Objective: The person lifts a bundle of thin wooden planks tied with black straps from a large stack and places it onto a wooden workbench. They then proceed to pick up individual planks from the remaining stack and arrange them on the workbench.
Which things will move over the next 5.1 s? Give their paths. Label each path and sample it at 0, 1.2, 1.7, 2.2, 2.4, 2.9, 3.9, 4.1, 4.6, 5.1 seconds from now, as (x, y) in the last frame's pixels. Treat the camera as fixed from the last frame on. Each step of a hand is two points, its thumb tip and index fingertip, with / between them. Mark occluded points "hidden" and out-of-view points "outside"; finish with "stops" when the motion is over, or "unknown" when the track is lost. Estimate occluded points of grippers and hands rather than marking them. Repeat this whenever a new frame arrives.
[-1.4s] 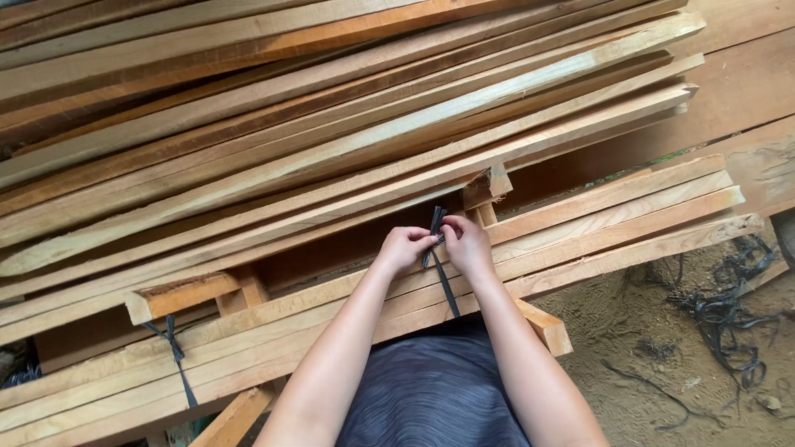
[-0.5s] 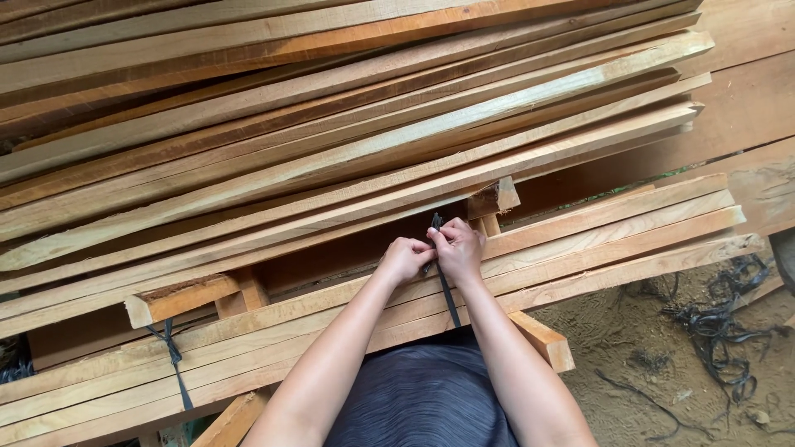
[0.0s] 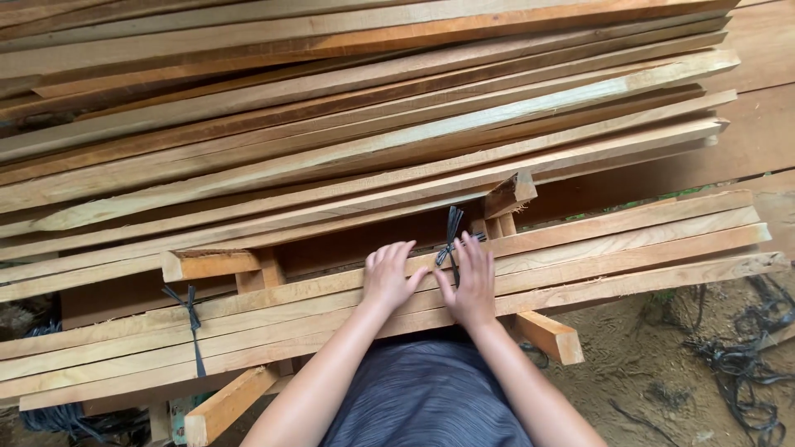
bundle of wooden planks tied with black straps: (360, 308) (360, 308) (360, 308) (360, 308) (360, 308) (336, 292) (338, 305) (341, 313) (336, 327) (374, 317)
left hand: (427, 270)/(410, 240) (382, 323)/(393, 279) (347, 344)/(331, 293) (343, 334)/(337, 290) (345, 336)/(336, 292) (330, 326)/(343, 334) (334, 329)/(341, 320) (345, 331)/(348, 327) (348, 305)/(344, 288) (466, 267)/(456, 258)
right hand: (435, 272)/(459, 240) (434, 325)/(434, 270) (438, 322)/(434, 279) (428, 311)/(436, 274) (439, 281)/(454, 259) (348, 273)/(381, 254) (329, 327)/(347, 274) (340, 340)/(348, 293) (341, 336)/(340, 295) (497, 325)/(485, 323)

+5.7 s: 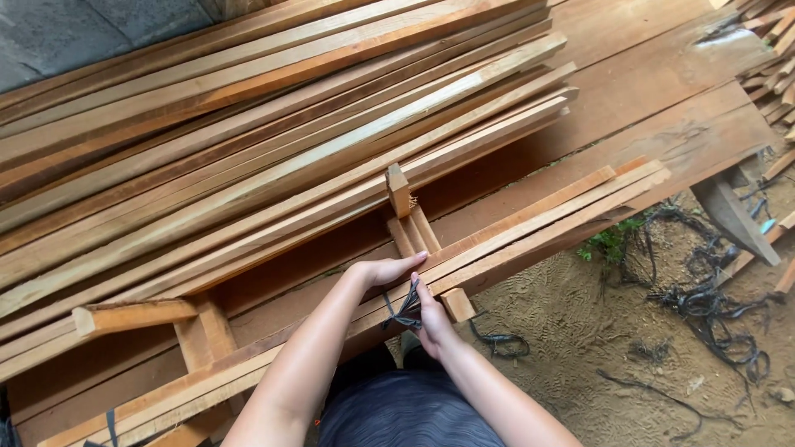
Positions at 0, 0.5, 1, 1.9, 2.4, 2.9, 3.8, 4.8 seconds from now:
bundle of wooden planks tied with black straps: (325, 333) (329, 338) (297, 352) (297, 346) (271, 350) (244, 353) outside outside
left hand: (425, 254)/(413, 265) (421, 253)/(413, 266) (366, 337)/(340, 281) (310, 358)/(292, 312) (305, 354)/(285, 313) (267, 364)/(249, 315) outside outside
right hand: (417, 278)/(403, 278) (423, 275)/(400, 281) (382, 360)/(387, 349) (344, 346)/(336, 297) (334, 341)/(324, 302) (276, 370)/(264, 311) (133, 416)/(144, 386) outside

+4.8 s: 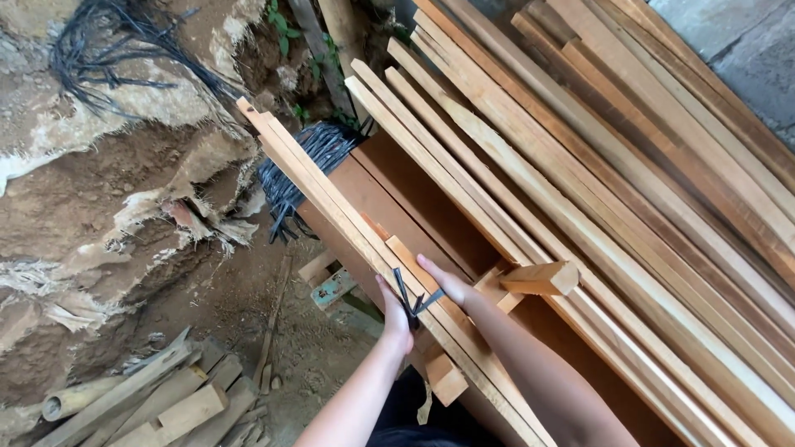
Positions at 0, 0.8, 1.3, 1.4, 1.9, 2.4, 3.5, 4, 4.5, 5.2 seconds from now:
bundle of wooden planks tied with black straps: (491, 385) (564, 419) (589, 429) (587, 428) (546, 411) (573, 397) (588, 384) (603, 398) (601, 394) (592, 382)
left hand: (376, 276)/(389, 274) (577, 421)/(554, 422) (578, 413)/(565, 422) (576, 410)/(564, 423) (536, 413)/(524, 414) (572, 397)/(555, 412) (573, 376)/(537, 365) (557, 352)/(527, 347) (559, 351)/(534, 347) (569, 378)/(535, 386)
right hand: (420, 257)/(407, 278) (620, 422)/(611, 418) (616, 416)/(595, 421) (612, 415)/(591, 419) (570, 394)/(551, 409) (606, 387)/(584, 403) outside outside outside outside

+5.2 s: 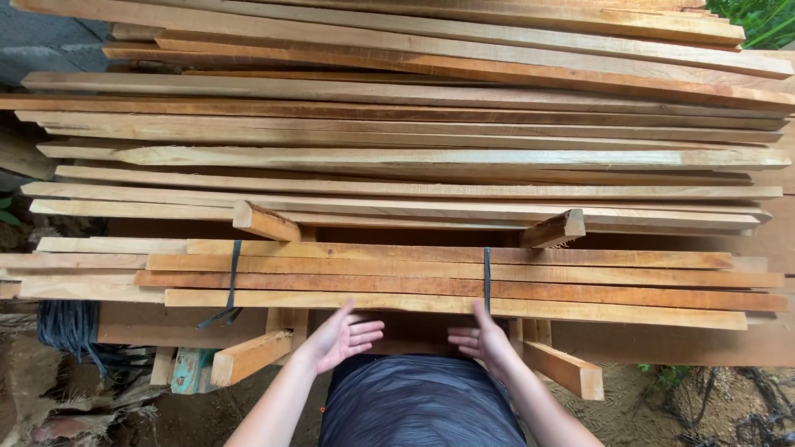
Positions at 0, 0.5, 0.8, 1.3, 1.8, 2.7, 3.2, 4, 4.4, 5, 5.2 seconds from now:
bundle of wooden planks tied with black straps: (388, 278) (388, 278) (388, 278) (384, 276) (380, 278) (308, 281) (346, 284) (358, 281) (366, 279) (383, 281) (383, 281)
left hand: (348, 298)/(360, 315) (388, 318)/(392, 260) (385, 313)/(395, 263) (385, 313)/(397, 265) (382, 302)/(395, 266) (165, 304)/(137, 304) (203, 299)/(230, 300) (192, 312)/(236, 309) (221, 302)/(243, 311) (232, 295)/(223, 287) (354, 300)/(345, 269)
right hand: (493, 299)/(487, 307) (414, 311)/(437, 254) (420, 316)/(436, 246) (398, 246)/(423, 249) (388, 254)/(419, 251) (215, 275)/(223, 233) (198, 270)/(245, 241) (189, 269)/(242, 245) (228, 307)/(225, 253) (383, 311)/(381, 308) (435, 318)/(430, 321)

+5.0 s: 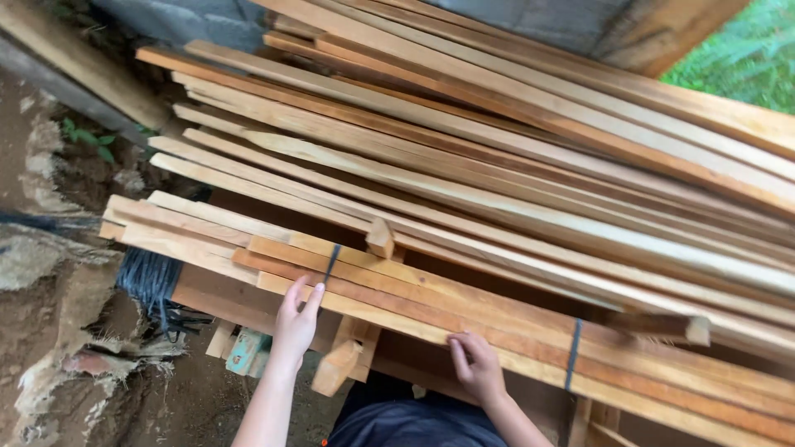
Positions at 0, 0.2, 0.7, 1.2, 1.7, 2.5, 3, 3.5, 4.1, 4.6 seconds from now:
bundle of wooden planks tied with black straps: (447, 313) (447, 313) (466, 327) (456, 330) (459, 321) (455, 329) (451, 328) (456, 339) (449, 364) (452, 357)
left hand: (321, 288)/(307, 276) (451, 328)/(442, 293) (603, 351)/(568, 324) (587, 354)/(550, 314) (590, 337)/(570, 305) (477, 316)/(452, 286) (472, 342)/(450, 289) (453, 369)/(442, 307) (431, 390)/(436, 342) (442, 389)/(435, 346)
right hand: (454, 342)/(452, 339) (499, 364)/(491, 365) (557, 366)/(534, 386) (587, 373)/(561, 361) (570, 365)/(537, 368) (497, 322)/(519, 315) (494, 343)/(524, 316) (490, 379)/(530, 336) (496, 417)/(523, 368) (497, 410)/(515, 372)

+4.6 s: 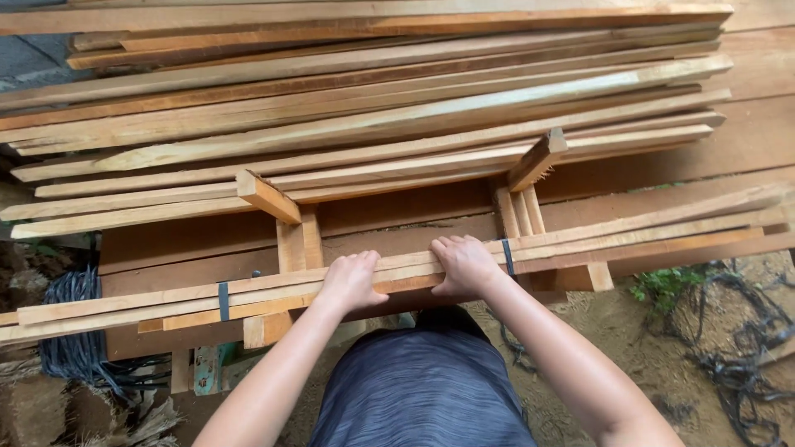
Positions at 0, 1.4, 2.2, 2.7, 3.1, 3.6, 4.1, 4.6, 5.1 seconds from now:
bundle of wooden planks tied with black straps: (397, 276) (422, 285) (405, 291) (377, 289) (371, 295) (364, 308) (366, 298) (366, 284) (366, 283)
left hand: (386, 297)/(368, 267) (525, 256)/(504, 269) (413, 311)/(393, 253) (392, 304)/(382, 259) (405, 305)/(380, 265) (364, 318)/(381, 327) (367, 306)/(388, 312) (371, 300)/(381, 300) (373, 300)/(386, 298)
right hand: (434, 291)/(439, 253) (557, 269)/(510, 272) (422, 280)/(422, 250) (378, 255)/(401, 262) (381, 264)/(401, 269) (385, 271)/(410, 290) (378, 263)/(404, 283) (373, 259)/(415, 255) (376, 261)/(402, 244)

